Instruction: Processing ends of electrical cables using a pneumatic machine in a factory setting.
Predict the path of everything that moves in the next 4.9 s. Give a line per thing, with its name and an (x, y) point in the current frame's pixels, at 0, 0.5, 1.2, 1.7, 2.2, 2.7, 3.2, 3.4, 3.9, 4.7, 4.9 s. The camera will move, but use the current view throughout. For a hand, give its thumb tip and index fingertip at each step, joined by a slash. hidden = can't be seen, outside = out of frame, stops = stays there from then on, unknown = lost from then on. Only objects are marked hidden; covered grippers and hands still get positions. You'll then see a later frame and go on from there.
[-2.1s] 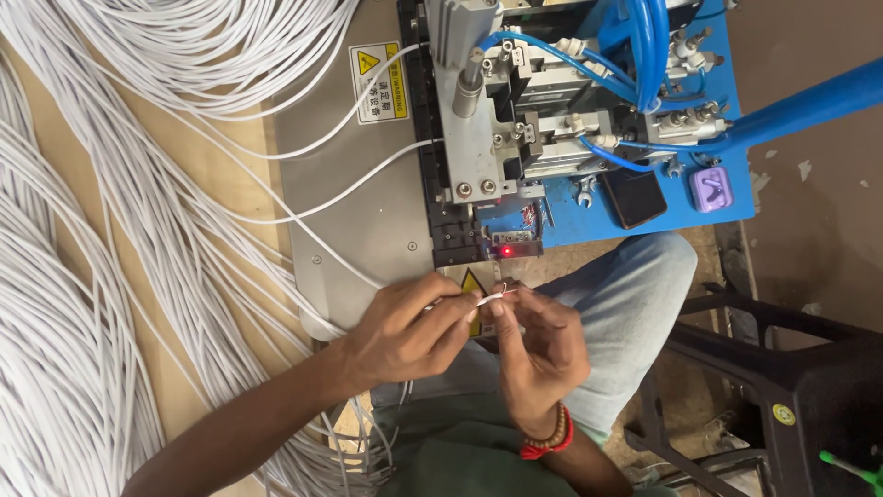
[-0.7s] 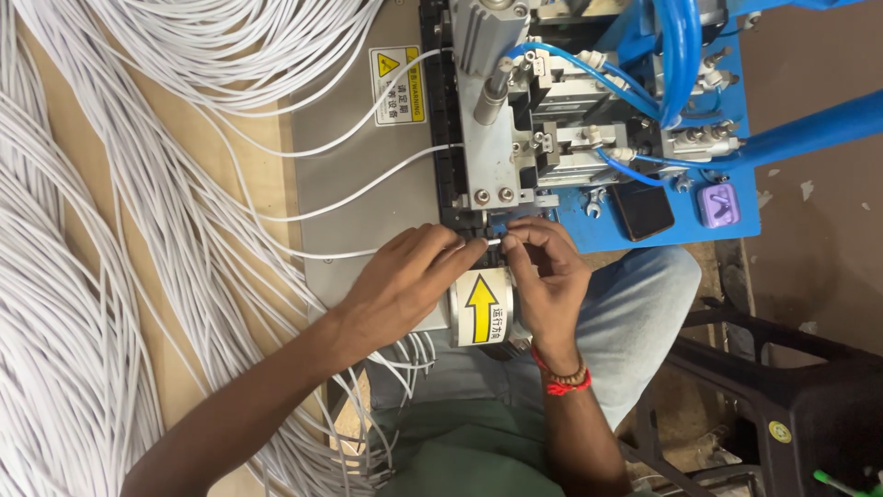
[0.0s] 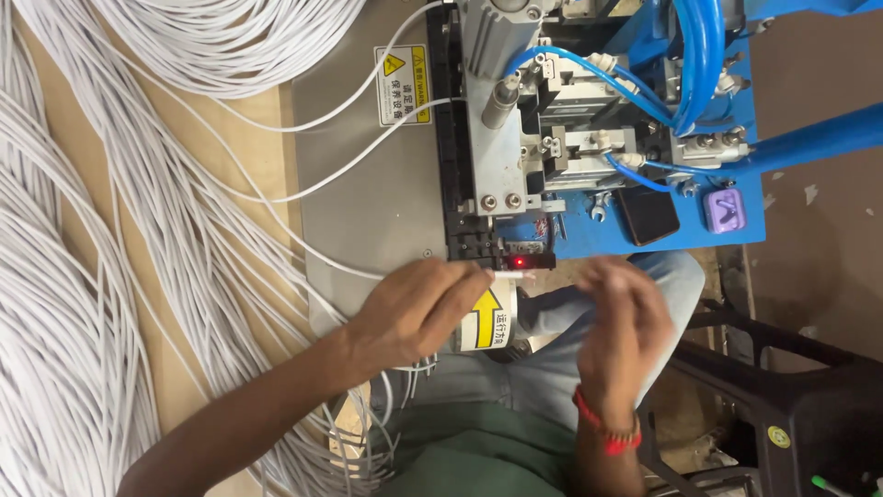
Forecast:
white cable: (352, 271) (343, 270) (341, 274) (340, 275) (343, 271) (342, 275) (330, 281) (308, 268) (317, 272) (363, 249) (363, 249)
white cable: hidden hidden hidden hidden hidden hidden hidden hidden (345, 371) (346, 274) (358, 282)
left hand: (458, 292)/(482, 270) (446, 277)/(474, 239) (451, 272)/(474, 241) (449, 277)/(472, 246) (451, 281)/(471, 246) (454, 284)/(473, 248) (441, 260)/(455, 232) (424, 230)/(424, 203) (436, 241)/(447, 217) (465, 270)/(464, 260) (492, 311)/(502, 285)
right hand: (624, 283)/(616, 269) (523, 244)/(516, 236) (518, 241)/(513, 235) (516, 244)/(510, 241) (519, 248)/(508, 245) (514, 246)/(509, 239) (527, 259)/(521, 257) (436, 404)/(431, 361) (364, 404)/(378, 419) (514, 320)/(520, 302) (518, 317)/(531, 295)

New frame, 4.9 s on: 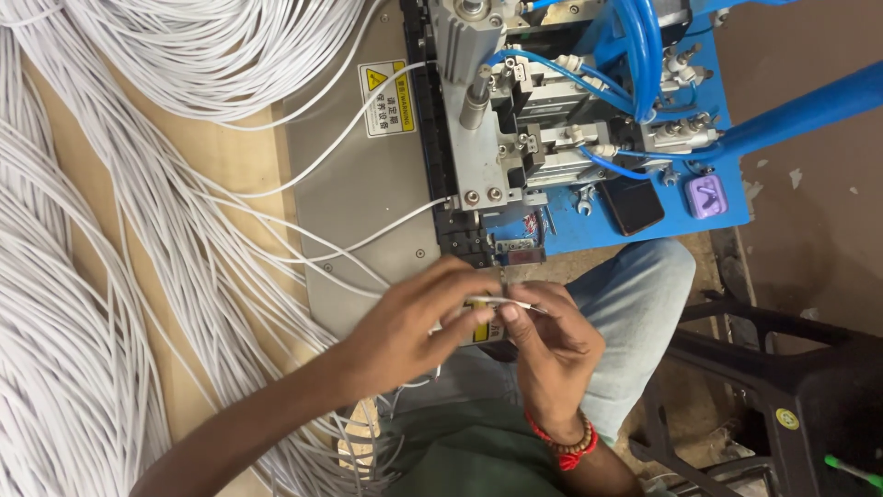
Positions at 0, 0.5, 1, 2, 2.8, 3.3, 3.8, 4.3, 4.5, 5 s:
white cable: (352, 287) (356, 296) (357, 290) (333, 301) (333, 295) (333, 297) (324, 292) (356, 266) stops
white cable: (345, 254) (345, 254) (345, 254) (345, 254) (345, 254) (345, 254) (345, 254) (356, 226) (364, 231) (350, 249)
left hand: (480, 306)/(488, 280) (475, 320)/(492, 305) (478, 326)/(492, 311) (440, 282)/(468, 247) (437, 284)/(464, 246) (441, 284)/(464, 245) (424, 236)/(420, 216) (445, 258)/(448, 239) (461, 278)/(464, 253) (477, 328)/(488, 305)
right hand: (509, 312)/(520, 290) (512, 318)/(533, 298) (519, 314)/(541, 298) (504, 246)/(500, 240) (501, 252)/(496, 244) (503, 241)/(497, 239) (444, 367)/(450, 358) (413, 386)/(416, 357) (444, 359)/(461, 330) (502, 324)/(528, 295)

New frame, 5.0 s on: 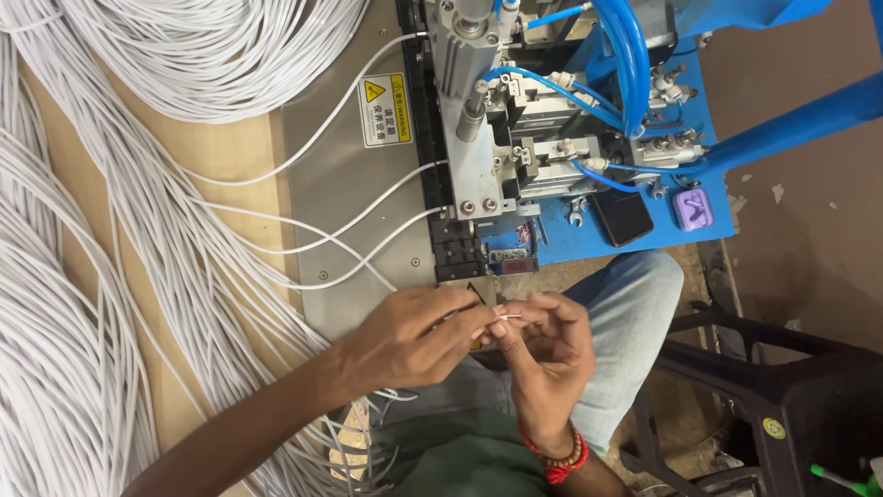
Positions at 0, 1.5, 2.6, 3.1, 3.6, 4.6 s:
white cable: (352, 251) (352, 251) (349, 241) (343, 205) stops
left hand: (476, 331)/(487, 308) (455, 326)/(484, 307) (455, 314)/(479, 297) (428, 281)/(463, 246) (436, 282)/(460, 251) (437, 288)/(459, 254)
right hand: (501, 327)/(526, 298) (498, 329)/(523, 308) (508, 317)/(509, 293) (499, 254)/(494, 248) stops

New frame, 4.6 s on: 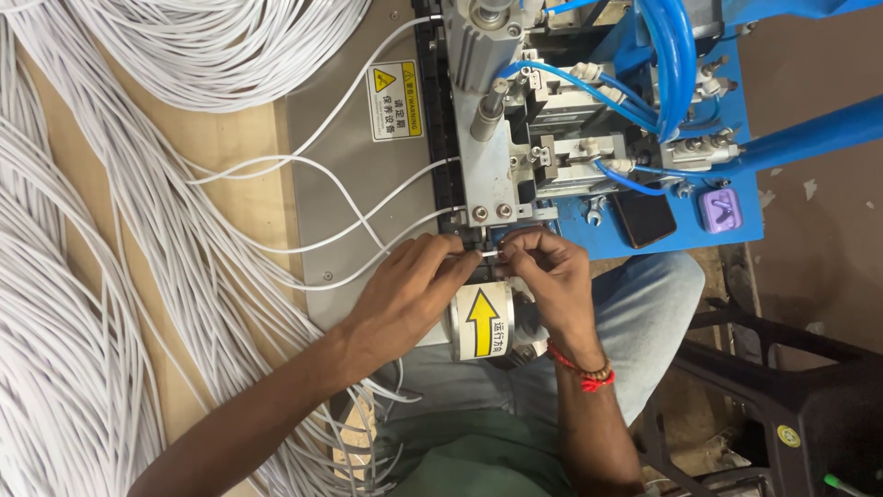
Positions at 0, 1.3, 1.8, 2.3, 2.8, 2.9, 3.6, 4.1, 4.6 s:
white cable: (353, 204) (353, 207) (356, 163) (360, 140) stops
white cable: hidden hidden hidden (368, 380) (320, 319) (325, 303) (355, 294) (355, 300) (361, 316)
left hand: (447, 286)/(471, 252) (451, 289)/(474, 252) (445, 250)/(436, 219) (434, 244)/(431, 217) (463, 280)/(466, 245) (466, 281)/(471, 245) (478, 287)/(474, 269) (475, 284)/(473, 255) (494, 328)/(514, 300)
right hand: (513, 248)/(505, 251) (513, 250)/(508, 247) (411, 400)/(413, 370) (367, 369)/(362, 369) (402, 383)/(391, 351) (423, 364)/(416, 336) (481, 343)/(483, 325) (535, 331)/(540, 312) (545, 325)/(587, 316)

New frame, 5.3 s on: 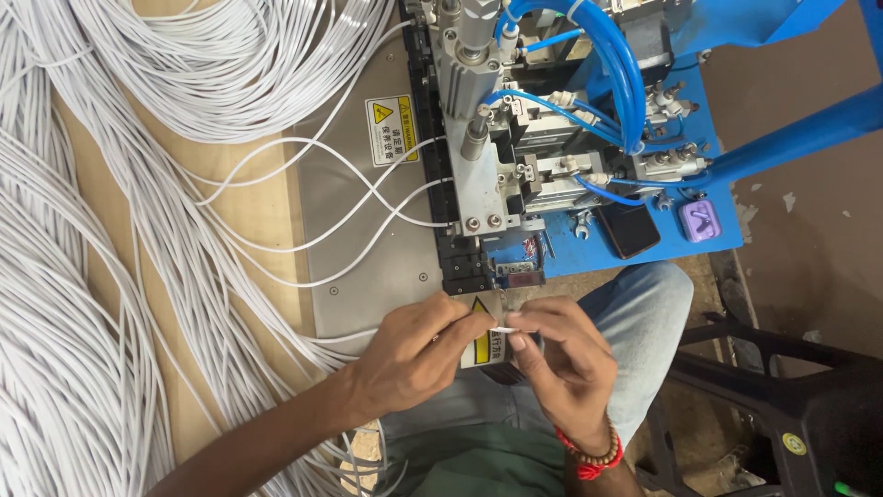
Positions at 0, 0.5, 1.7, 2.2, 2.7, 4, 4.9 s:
white cable: (352, 335) (351, 338) (342, 322) (341, 321) (342, 320) (342, 309) (331, 318)
left hand: (464, 337)/(489, 317) (472, 337)/(487, 318) (455, 310)/(470, 293) (437, 302)/(465, 265) (439, 300)/(462, 266) (441, 299)/(462, 263) (426, 260)/(425, 245)
right hand: (514, 339)/(523, 318) (516, 333)/(534, 324) (518, 316)/(512, 302) (498, 266)/(495, 263) (498, 265)/(494, 263) (497, 268)/(496, 261) (438, 360)/(430, 334)

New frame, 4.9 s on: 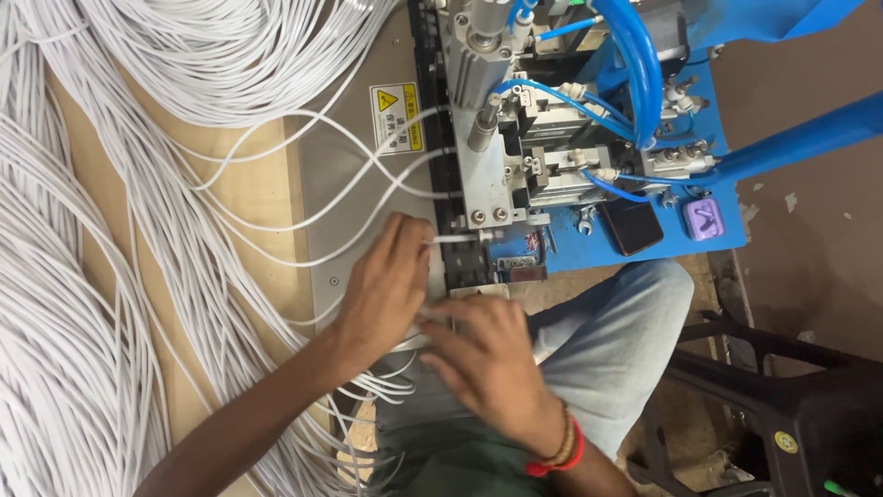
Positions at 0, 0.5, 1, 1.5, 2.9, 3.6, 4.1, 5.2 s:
white cable: (331, 309) (360, 271) stops
white cable: hidden (346, 268) (374, 283) (374, 283) (350, 292) (343, 279) (342, 280) (332, 276)
left hand: (429, 252)/(429, 237) (456, 308)/(463, 291) (476, 325)/(491, 312) (478, 326)/(488, 316) (461, 303)/(477, 293) (447, 295)/(471, 263) (445, 302)/(469, 262) (439, 265)/(440, 246)
right hand: (439, 355)/(432, 328) (474, 316)/(475, 305) (507, 325)/(536, 308) (503, 328)/(532, 310) (512, 311)/(509, 297) (508, 255)/(500, 260) (505, 260)/(500, 259) (500, 322)/(502, 309)

